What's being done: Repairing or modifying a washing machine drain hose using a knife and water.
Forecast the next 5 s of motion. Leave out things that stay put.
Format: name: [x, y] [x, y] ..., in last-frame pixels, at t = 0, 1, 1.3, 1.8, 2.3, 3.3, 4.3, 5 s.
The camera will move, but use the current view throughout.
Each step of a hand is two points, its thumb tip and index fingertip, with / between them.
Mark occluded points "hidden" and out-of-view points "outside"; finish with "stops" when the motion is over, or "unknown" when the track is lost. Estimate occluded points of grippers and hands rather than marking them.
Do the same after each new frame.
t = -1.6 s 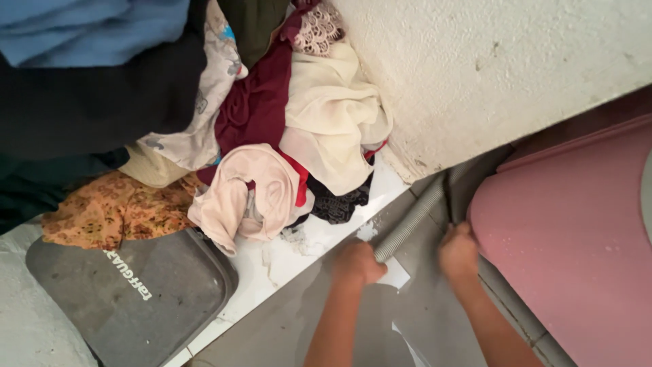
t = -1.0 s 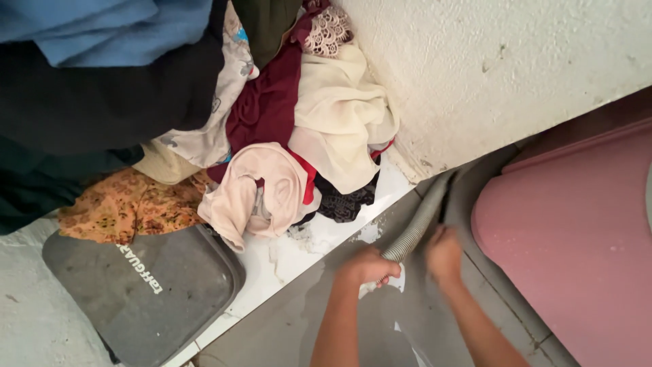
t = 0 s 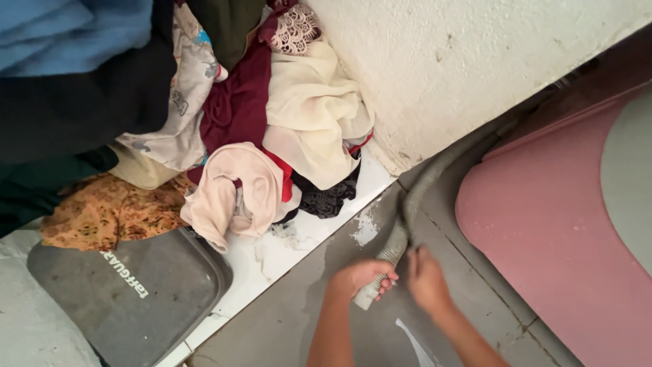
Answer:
grey corrugated drain hose: [412, 206] [428, 208] [431, 209] [423, 215] [418, 218] [425, 229] [436, 235] [418, 235]
black curved knife: [406, 232] [405, 276] [409, 264] [408, 272] [399, 260] [431, 301] [426, 307] [424, 247]
left hand: [394, 276]/[387, 280] [388, 290]/[383, 294] [385, 286]/[382, 288] [398, 292]/[394, 299] [406, 298]/[401, 303] [405, 305]/[398, 308] [418, 288]/[415, 291] [415, 283]/[410, 287]
right hand: [411, 254]/[417, 259] [412, 292]/[419, 291] [414, 283]/[419, 285] [421, 302]/[432, 300] [422, 294]/[426, 288] [454, 334]/[460, 337] [431, 333]/[438, 334] [427, 266]/[432, 270]

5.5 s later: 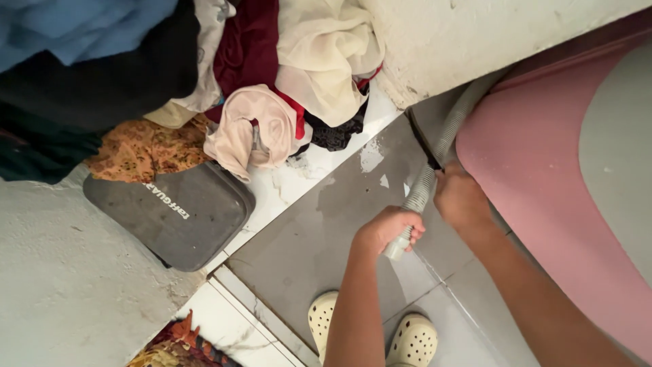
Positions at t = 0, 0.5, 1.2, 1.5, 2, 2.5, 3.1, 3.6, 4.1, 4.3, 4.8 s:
grey corrugated drain hose: [438, 155] [431, 156] [428, 165] [426, 164] [427, 164] [428, 161] [429, 166] [433, 170] [432, 161] [434, 165] [418, 164]
black curved knife: [430, 155] [419, 167] [427, 213] [424, 199] [433, 210] [418, 207] [390, 205] [412, 247] [426, 242] [391, 200] [429, 177]
left hand: [422, 225]/[417, 229] [412, 223]/[408, 227] [408, 228]/[405, 232] [402, 228]/[397, 233] [399, 231]/[393, 234] [400, 230]/[390, 225] [387, 234]/[383, 223] [398, 245]/[397, 235] [398, 236]/[396, 227] [403, 238]/[402, 235] [395, 229]/[393, 218]
right hand: [440, 175]/[448, 180] [428, 190]/[438, 195] [433, 240]/[440, 243] [433, 226]/[440, 229] [439, 231]/[448, 226] [428, 227]/[438, 228] [412, 235]/[412, 228] [419, 269]/[429, 267] [435, 270]/[446, 271] [408, 225]/[416, 223] [417, 176]/[421, 191]

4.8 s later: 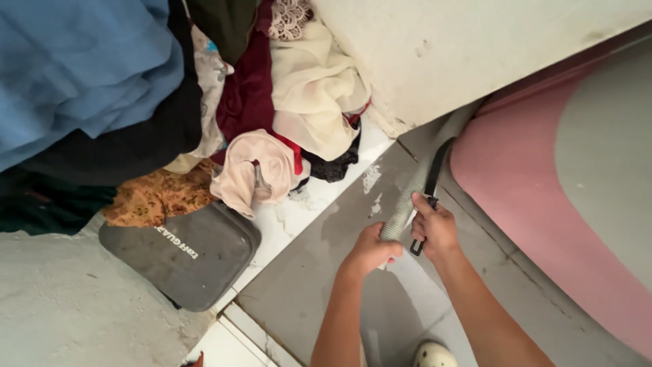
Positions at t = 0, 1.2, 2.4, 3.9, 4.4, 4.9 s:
grey corrugated drain hose: [417, 181] [408, 140] [423, 160] [419, 174] [423, 159] [421, 164]
black curved knife: [429, 194] [423, 162] [433, 163] [426, 188] [426, 214] [432, 220]
left hand: [399, 249]/[397, 237] [404, 159]/[386, 161] [419, 173]/[411, 188] [409, 178]/[409, 200] [400, 172]/[405, 201] [394, 179]/[405, 204]
right hand: [417, 194]/[422, 208] [432, 178]/[436, 178] [428, 185]/[428, 188] [425, 204]/[427, 211] [427, 229]/[430, 233] [430, 235]/[430, 239]

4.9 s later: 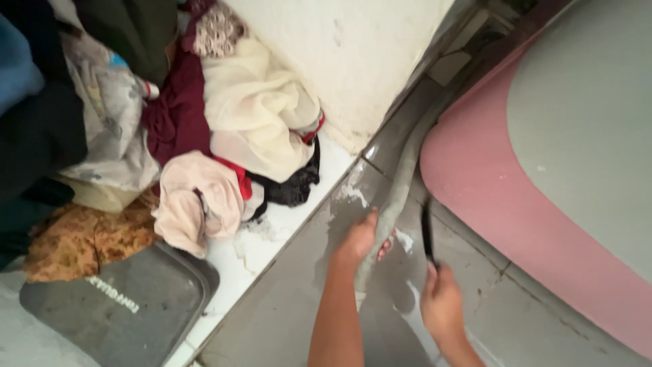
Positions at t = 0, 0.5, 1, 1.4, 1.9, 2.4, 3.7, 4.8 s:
grey corrugated drain hose: [401, 183] [401, 190] [403, 189] [405, 195] [395, 182] [394, 189] [385, 189] [316, 132]
black curved knife: [429, 248] [392, 228] [397, 231] [394, 229] [395, 247] [378, 224] [376, 228] [453, 296]
left hand: [374, 206]/[393, 234] [375, 220]/[392, 240] [376, 223]/[387, 238] [378, 225]/[393, 244] [362, 222]/[371, 237] [368, 223]/[378, 240] [350, 227]/[361, 241] [356, 295]/[336, 273]
right hand: [431, 267]/[433, 272] [407, 254]/[413, 260] [409, 257]/[417, 256] [409, 257]/[418, 256] [407, 273]/[413, 266] [394, 253]/[403, 255] [398, 254]/[399, 250] [471, 305]/[448, 329]

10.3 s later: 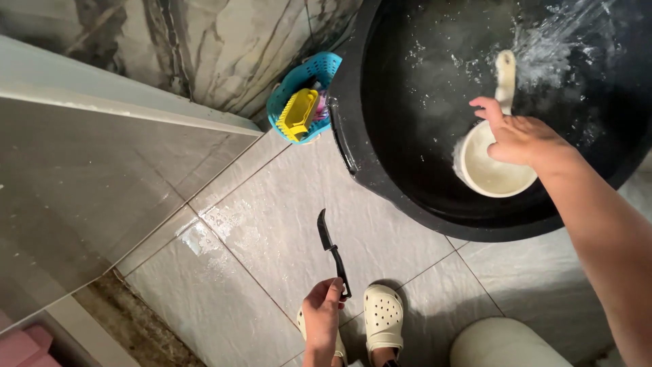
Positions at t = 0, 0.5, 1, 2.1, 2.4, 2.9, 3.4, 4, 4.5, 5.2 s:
black curved knife: [333, 251] [332, 249] [331, 251] [334, 252] [322, 248] [332, 248] [341, 248] [323, 218] [326, 227] hidden
cream plastic water dipper: [497, 158] [479, 147] [472, 118] [459, 125] [453, 144] [358, 175] [333, 184] [549, 113] [466, 129] [367, 174]
left hand: [338, 280]/[342, 281] [337, 279]/[342, 280] [335, 285]/[339, 285] [344, 285]/[348, 283] [341, 278]/[345, 278] [344, 219]/[333, 209] [324, 223]/[336, 226] [323, 232]/[328, 223] [326, 240]/[329, 232] [327, 209]/[319, 206]
right hand: [505, 147]/[481, 100] [518, 168]/[541, 119] [509, 109]/[549, 93] [450, 172]/[454, 181] [452, 210]/[449, 219] [356, 252]/[359, 234] [373, 237]/[376, 222] [483, 179]/[502, 174] [450, 197]/[441, 196] [364, 231]/[366, 221]

